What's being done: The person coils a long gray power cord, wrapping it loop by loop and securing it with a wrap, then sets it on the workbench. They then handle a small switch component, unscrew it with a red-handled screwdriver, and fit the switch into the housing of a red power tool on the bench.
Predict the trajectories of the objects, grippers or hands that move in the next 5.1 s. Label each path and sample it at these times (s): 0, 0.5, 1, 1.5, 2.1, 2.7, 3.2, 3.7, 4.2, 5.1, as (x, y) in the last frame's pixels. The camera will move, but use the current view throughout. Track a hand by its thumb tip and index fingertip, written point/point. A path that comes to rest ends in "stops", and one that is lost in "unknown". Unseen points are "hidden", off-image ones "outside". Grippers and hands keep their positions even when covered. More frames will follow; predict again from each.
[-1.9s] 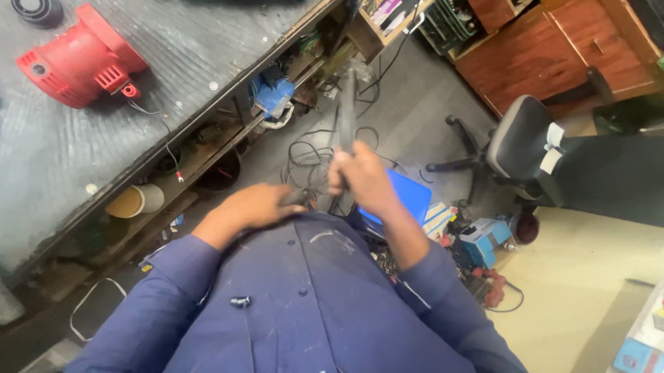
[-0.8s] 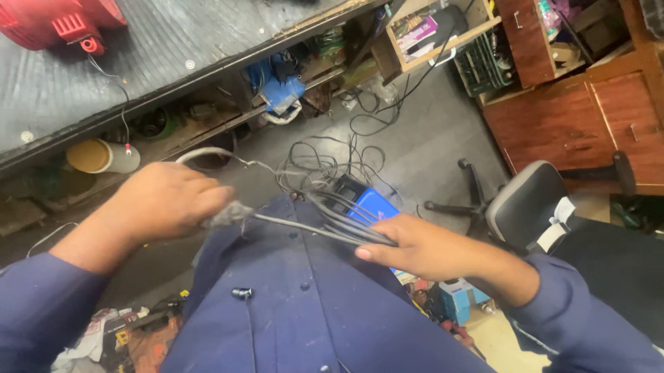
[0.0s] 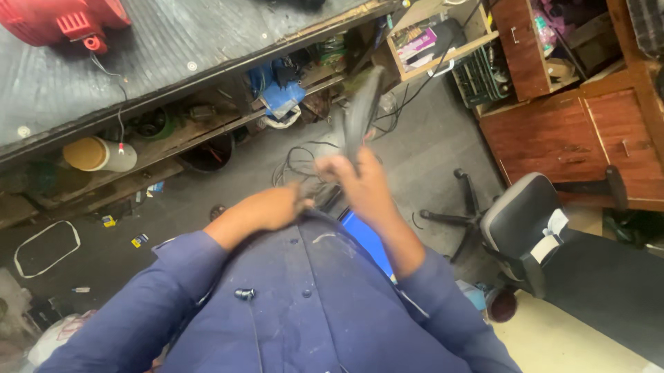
long gray power cord: (358, 119) (319, 192) (318, 216) (354, 245) (334, 145) (295, 206) (378, 213) (388, 173) (310, 156) (344, 239)
gray cloth rag: (304, 195) (310, 211) (295, 253) (167, 187) (299, 206) (308, 255) (199, 206) (153, 154) (311, 199) (250, 239)
left hand: (324, 201)/(311, 180) (305, 221)/(311, 204) (279, 245)/(294, 233) (169, 184)/(186, 167) (316, 219)/(313, 201) (292, 250)/(299, 241) (191, 222)/(188, 201) (182, 148)/(153, 147) (322, 213)/(320, 192) (229, 240)/(229, 228)
right hand: (329, 151)/(322, 152) (318, 203)/(311, 224) (321, 260)/(329, 262) (384, 276)/(403, 286) (313, 176)/(316, 193) (298, 220)/(301, 242) (401, 269)/(407, 259) (419, 183)/(428, 204) (296, 155)/(297, 163) (355, 296)/(376, 278)

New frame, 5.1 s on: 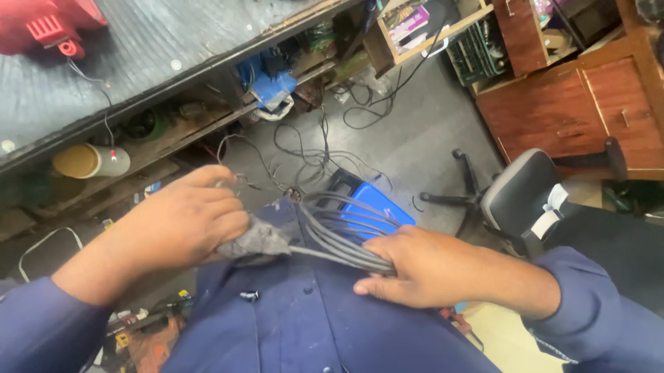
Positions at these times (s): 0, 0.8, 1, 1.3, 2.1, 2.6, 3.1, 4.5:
long gray power cord: (348, 234) (454, 198) (422, 167) (333, 121) (190, 222) (235, 273) (383, 276) (324, 226)
gray cloth rag: (252, 240) (145, 175) (162, 159) (273, 198) (142, 239) (153, 229) (156, 145) (298, 252)
left hand: (231, 243)/(229, 232) (162, 171)/(154, 153) (176, 143)/(143, 144) (267, 208)/(272, 200) (131, 258)/(148, 227) (149, 233)/(127, 215) (178, 141)/(166, 135) (274, 245)/(268, 235)
right hand: (362, 291)/(382, 271) (543, 216)/(521, 229) (492, 177)/(484, 200) (317, 152)/(323, 154) (191, 272)/(207, 258) (226, 327)/(259, 321) (404, 321)/(394, 318) (339, 292)/(353, 264)

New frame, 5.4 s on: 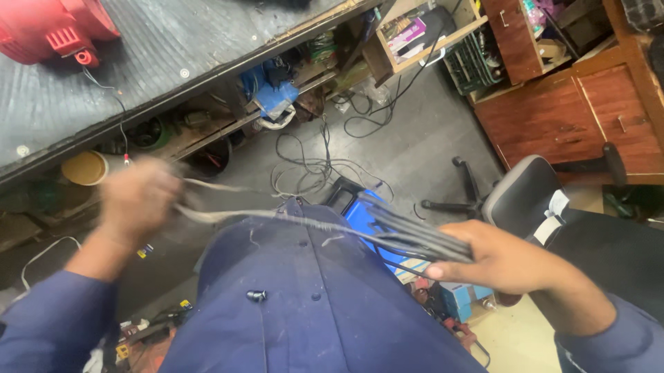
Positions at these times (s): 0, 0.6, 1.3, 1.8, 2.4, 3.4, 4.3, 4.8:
long gray power cord: (417, 234) (423, 222) (445, 212) (409, 195) (421, 249) (388, 144) (401, 257) (423, 249)
gray cloth rag: (174, 193) (190, 175) (281, 207) (224, 171) (219, 203) (284, 211) (190, 164) (171, 170)
left hand: (176, 170)/(180, 176) (197, 169)/(196, 158) (285, 202)/(300, 187) (166, 169)/(232, 144) (228, 202)/(228, 195) (290, 225)/(282, 209) (195, 156)/(173, 161) (192, 160)/(176, 148)
right hand: (425, 277)/(417, 268) (459, 216)/(470, 232) (509, 262)/(497, 256) (450, 239)/(442, 234) (429, 280)/(436, 285) (375, 154)/(375, 164) (412, 303)/(410, 297) (451, 290)/(440, 283)

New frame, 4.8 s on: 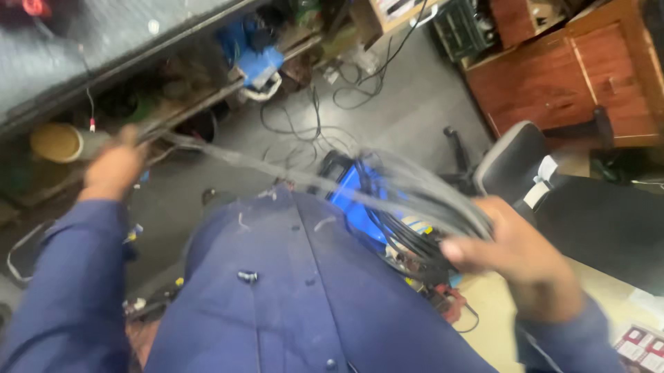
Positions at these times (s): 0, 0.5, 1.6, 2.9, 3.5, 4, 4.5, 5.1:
long gray power cord: (420, 212) (333, 110) (372, 197) (340, 209) (244, 154) (289, 175) (527, 163) (382, 142)
gray cloth rag: (143, 140) (324, 188) (277, 177) (179, 153) (267, 229) (266, 202) (233, 156) (241, 144)
left hand: (167, 127)/(147, 115) (322, 203)/(315, 188) (268, 181)/(274, 166) (193, 152)/(185, 145) (249, 239)/(246, 219) (235, 208)/(234, 186) (226, 167)/(221, 157) (265, 144)/(248, 149)
right hand: (451, 252)/(439, 246) (311, 142)/(319, 136) (391, 243)/(390, 233) (369, 238)/(368, 236) (242, 180)/(239, 164) (286, 240)/(288, 208) (553, 233)/(530, 205) (408, 149)/(407, 154)

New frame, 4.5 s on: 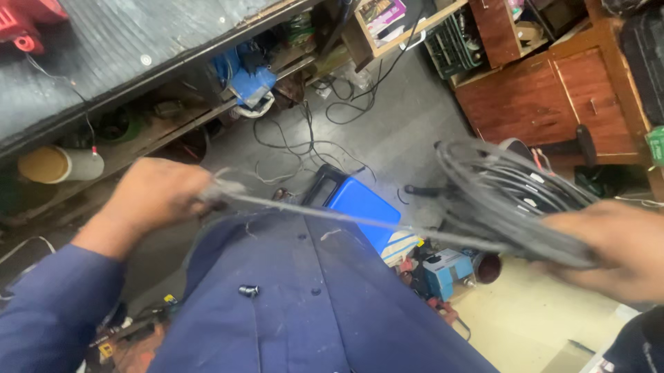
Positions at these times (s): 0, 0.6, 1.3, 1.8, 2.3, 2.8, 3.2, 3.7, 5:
long gray power cord: (514, 205) (371, 173) (299, 186) (364, 225) (426, 237) (428, 261) (345, 153) (320, 173) (270, 199)
gray cloth rag: (220, 191) (229, 175) (339, 233) (309, 272) (202, 221) (125, 196) (287, 209) (316, 207) (278, 240)
left hand: (213, 202)/(208, 193) (254, 174)/(237, 178) (328, 246)/(322, 225) (260, 284)/(250, 264) (184, 217)/(173, 210) (135, 185)/(121, 169) (289, 218)/(280, 215) (318, 228)/(319, 208) (262, 228)/(263, 221)
right hand: (542, 273)/(519, 242) (397, 183)/(396, 187) (333, 280)/(300, 213) (387, 290)/(365, 266) (448, 299)/(413, 278) (458, 305)/(444, 289) (327, 192)/(339, 178) (302, 182)/(304, 168) (274, 276)/(240, 222)

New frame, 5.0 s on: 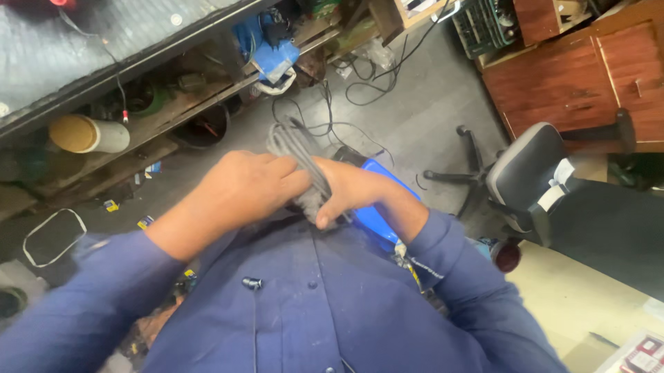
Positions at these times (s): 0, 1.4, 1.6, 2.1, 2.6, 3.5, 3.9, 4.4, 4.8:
long gray power cord: (303, 161) (447, 190) (396, 159) (368, 132) (395, 195) (414, 120) (368, 127) (404, 187) (522, 221)
gray cloth rag: (309, 203) (152, 142) (269, 151) (366, 169) (259, 169) (292, 157) (385, 171) (287, 182) (165, 162)
left hand: (293, 191)/(294, 184) (167, 151)/(147, 137) (276, 157)/(260, 158) (357, 177)/(354, 162) (260, 147)/(241, 153) (303, 153)/(283, 163) (368, 178)/(363, 166) (272, 157)/(244, 168) (159, 142)/(149, 133)
right hand: (308, 235)/(272, 183) (471, 197)/(467, 191) (423, 155)/(416, 145) (343, 183)/(331, 157) (408, 256)/(397, 237) (401, 149)/(404, 136) (357, 141)/(341, 128) (416, 253)/(406, 226) (561, 307)/(531, 273)

